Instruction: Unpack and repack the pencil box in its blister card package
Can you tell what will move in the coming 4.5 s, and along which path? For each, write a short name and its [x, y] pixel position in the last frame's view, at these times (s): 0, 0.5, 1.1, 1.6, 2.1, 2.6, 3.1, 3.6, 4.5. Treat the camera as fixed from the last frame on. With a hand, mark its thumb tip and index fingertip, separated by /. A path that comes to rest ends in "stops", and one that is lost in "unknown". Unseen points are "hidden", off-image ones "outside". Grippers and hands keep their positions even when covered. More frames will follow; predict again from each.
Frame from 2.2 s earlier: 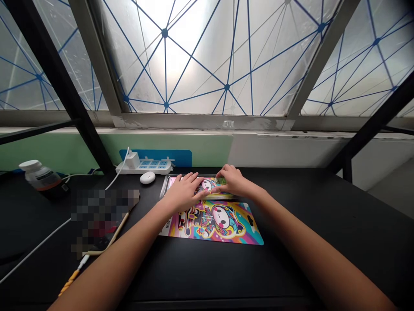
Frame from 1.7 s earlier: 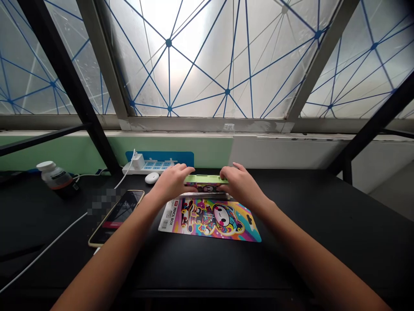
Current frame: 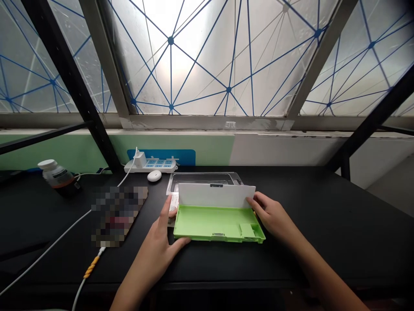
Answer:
green pencil box with cartoon lids: [218, 222] [219, 219] [214, 219] [213, 215] [213, 215] [214, 217] [209, 176] [205, 184] hidden
colorful printed backing card: [173, 204] [173, 204] [173, 204] [173, 204] [173, 204] [173, 204] [173, 204] [173, 204] [210, 217]
left hand: [183, 233]/[168, 196] [178, 224]/[174, 202] [184, 231]/[180, 214] [181, 224]/[177, 199] [183, 228]/[178, 207] [171, 218]/[168, 200] [190, 190]/[179, 169] [194, 195]/[185, 182] unknown
right hand: [249, 198]/[246, 204] [251, 230]/[246, 211] [222, 205]/[225, 203] [208, 198]/[210, 199] [253, 265]/[240, 209] [251, 225]/[246, 207] [239, 191]/[239, 175] [227, 192]/[226, 183] [215, 238]/[208, 210]

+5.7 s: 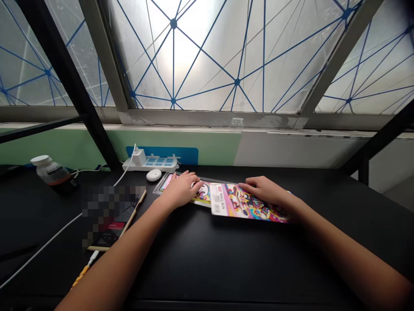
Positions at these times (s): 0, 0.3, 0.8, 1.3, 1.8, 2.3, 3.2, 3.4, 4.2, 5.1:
green pencil box with cartoon lids: [195, 190] [195, 190] [197, 193] [197, 193] [197, 192] [220, 198] hidden hidden [214, 195] [220, 184]
colorful printed backing card: [252, 203] [265, 203] [278, 202] [286, 198] [279, 202] [271, 203] [220, 198] [229, 198] [224, 206] [226, 176]
clear plastic blister tray: [196, 192] [198, 192] [201, 195] [202, 195] [201, 194] [225, 200] hidden hidden [218, 196] [223, 185]
left hand: [203, 183]/[201, 184] [203, 185]/[202, 183] [205, 189]/[204, 182] [205, 188]/[206, 183] [205, 188]/[205, 183] [210, 176]/[211, 175] [208, 185]/[205, 180] [212, 187]/[207, 178] [221, 198]/[212, 188] [213, 191]/[213, 169]
right hand: [238, 187]/[252, 195] [247, 185]/[250, 191] [249, 185]/[253, 192] [256, 182]/[260, 186] [250, 182]/[254, 188] [246, 185]/[251, 193] [208, 191]/[208, 183] [234, 191]/[239, 183] [241, 209]/[243, 212] [235, 192]/[239, 179]

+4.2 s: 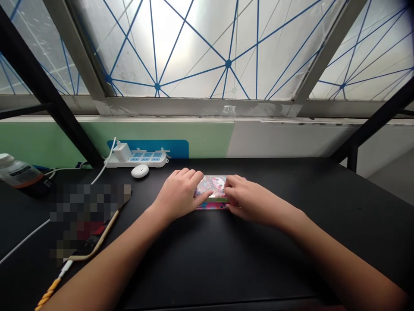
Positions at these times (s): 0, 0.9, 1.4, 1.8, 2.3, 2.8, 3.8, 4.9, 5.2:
green pencil box with cartoon lids: [204, 189] [211, 178] hidden hidden hidden [191, 181] [195, 178] stops
colorful printed backing card: [208, 206] [211, 168] [208, 181] [212, 184] [240, 184] [255, 187] [205, 224] [212, 217] [212, 217]
clear plastic blister tray: [206, 191] [212, 181] hidden hidden hidden [184, 186] [190, 182] stops
left hand: [211, 192]/[201, 182] [203, 185]/[202, 161] [206, 199]/[204, 178] [207, 196]/[195, 168] [207, 195]/[199, 168] [197, 187]/[193, 172] [190, 179]/[191, 171] [191, 178]/[189, 170] [191, 178]/[188, 167]
right hand: [232, 202]/[235, 206] [226, 185]/[231, 171] [218, 196]/[213, 182] [215, 208]/[208, 182] [210, 205]/[205, 177] [238, 193]/[225, 179] [177, 229]/[176, 204] [207, 183]/[208, 171] [206, 183]/[210, 170]

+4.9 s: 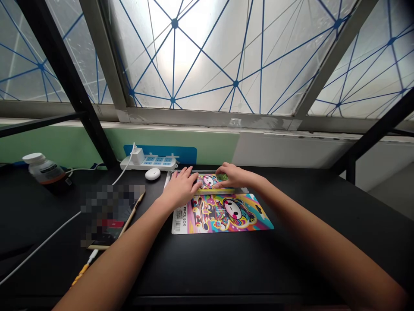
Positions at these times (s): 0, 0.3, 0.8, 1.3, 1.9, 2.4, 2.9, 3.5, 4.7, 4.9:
green pencil box with cartoon lids: [203, 183] [204, 183] [209, 176] [214, 221] [224, 225] [224, 226] [225, 219] [216, 217] [217, 216] [214, 211]
left hand: [201, 182]/[198, 175] [201, 182]/[198, 172] [189, 182]/[197, 172] [189, 235]/[194, 208] [193, 242]/[183, 197] [193, 230]/[182, 210] [191, 228]/[187, 214] [192, 231]/[184, 203] [187, 235]/[180, 205] [184, 227]/[178, 201]
right hand: [215, 187]/[216, 177] [214, 188]/[217, 176] [230, 182]/[225, 174] [242, 230]/[234, 221] [256, 203]/[248, 205] [273, 206]/[254, 201] [252, 212]/[252, 200] [209, 206]/[212, 204] [256, 279]/[231, 222] [258, 257]/[237, 201]

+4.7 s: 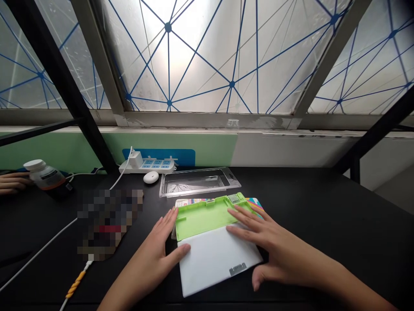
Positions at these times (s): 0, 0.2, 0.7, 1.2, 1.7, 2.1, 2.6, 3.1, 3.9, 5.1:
green pencil box with cartoon lids: [213, 219] [211, 215] [211, 214] [212, 212] [211, 205] [195, 176] [198, 182] [191, 184] [193, 190] [193, 189]
colorful printed backing card: [217, 203] [217, 203] [217, 203] [217, 203] [217, 203] [217, 203] [223, 211] [230, 217] [262, 194] [272, 186]
left hand: [183, 240]/[177, 209] [180, 231]/[175, 205] [173, 222]/[173, 203] [162, 217]/[166, 202] [170, 211]/[164, 193] [177, 178]/[170, 168] [192, 183]/[183, 171] [200, 183]/[192, 171] [202, 189]/[200, 181] [202, 189]/[201, 180]
right hand: [254, 285]/[228, 226] [256, 262]/[234, 204] [252, 237]/[237, 204] [246, 212]/[240, 196] [239, 216]/[238, 186] [217, 183]/[217, 165] [205, 213]/[205, 210] [200, 222]/[204, 212] [235, 184]/[247, 190] [239, 179]/[248, 182]

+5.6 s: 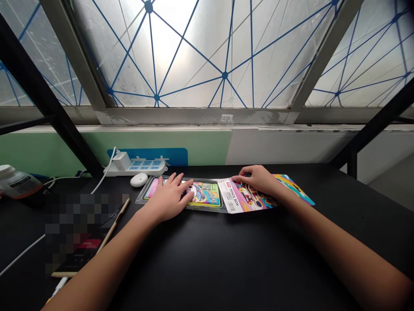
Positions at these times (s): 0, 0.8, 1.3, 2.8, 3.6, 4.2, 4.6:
green pencil box with cartoon lids: [184, 192] [205, 196] [211, 199] [220, 190] [216, 180] [206, 196] [206, 196]
colorful printed backing card: [265, 193] [258, 195] [256, 200] [223, 203] [218, 194] [208, 212] [209, 212]
clear plastic blister tray: [184, 194] [202, 198] [205, 201] [217, 186] [217, 176] [205, 193] [205, 193]
left hand: [193, 192]/[193, 181] [190, 176]/[191, 172] [181, 168]/[190, 173] [195, 181]/[201, 180] [197, 192]/[202, 197] [201, 194]/[197, 181] [200, 195]/[196, 183]
right hand: [231, 179]/[241, 182] [228, 181]/[237, 186] [218, 186]/[223, 185] [241, 178]/[247, 182] [238, 191]/[241, 188] [222, 212]/[214, 208] [221, 205]/[220, 185]

